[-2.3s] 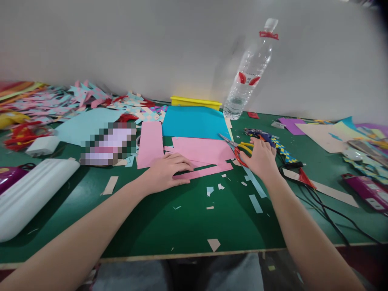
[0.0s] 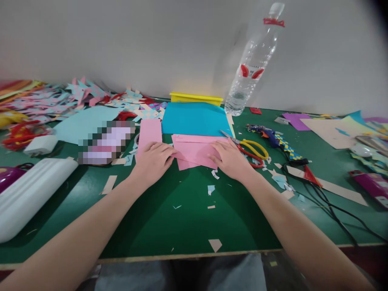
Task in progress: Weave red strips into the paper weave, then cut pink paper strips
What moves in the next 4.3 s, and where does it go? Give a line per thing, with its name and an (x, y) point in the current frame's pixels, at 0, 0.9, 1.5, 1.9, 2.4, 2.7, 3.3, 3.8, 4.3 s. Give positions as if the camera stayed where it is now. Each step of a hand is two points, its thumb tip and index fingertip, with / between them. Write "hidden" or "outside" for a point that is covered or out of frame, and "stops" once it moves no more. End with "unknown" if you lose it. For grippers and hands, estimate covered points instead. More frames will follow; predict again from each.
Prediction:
pink paper strip: (195, 155) (194, 148) (198, 133) (201, 139) (201, 138) (202, 136) (186, 174) (187, 169) (188, 158)
bunch of pink paper strips: (195, 154) (194, 146) (198, 141) (198, 144) stops
left hand: (173, 156)/(178, 154) (170, 148)/(176, 142) (168, 147)/(170, 137) (173, 154)/(175, 150) (176, 157)/(179, 154) (179, 156)/(181, 152) (186, 156)/(181, 164) (193, 167)/(192, 170) (185, 156)/(191, 153)
right hand: (208, 156)/(209, 146) (213, 152)/(212, 155) (222, 146)/(220, 150) (220, 148)/(218, 150) (219, 147)/(218, 151) (216, 146)/(214, 149) (193, 185)/(190, 187) (192, 182)/(187, 183) (195, 167)/(199, 173)

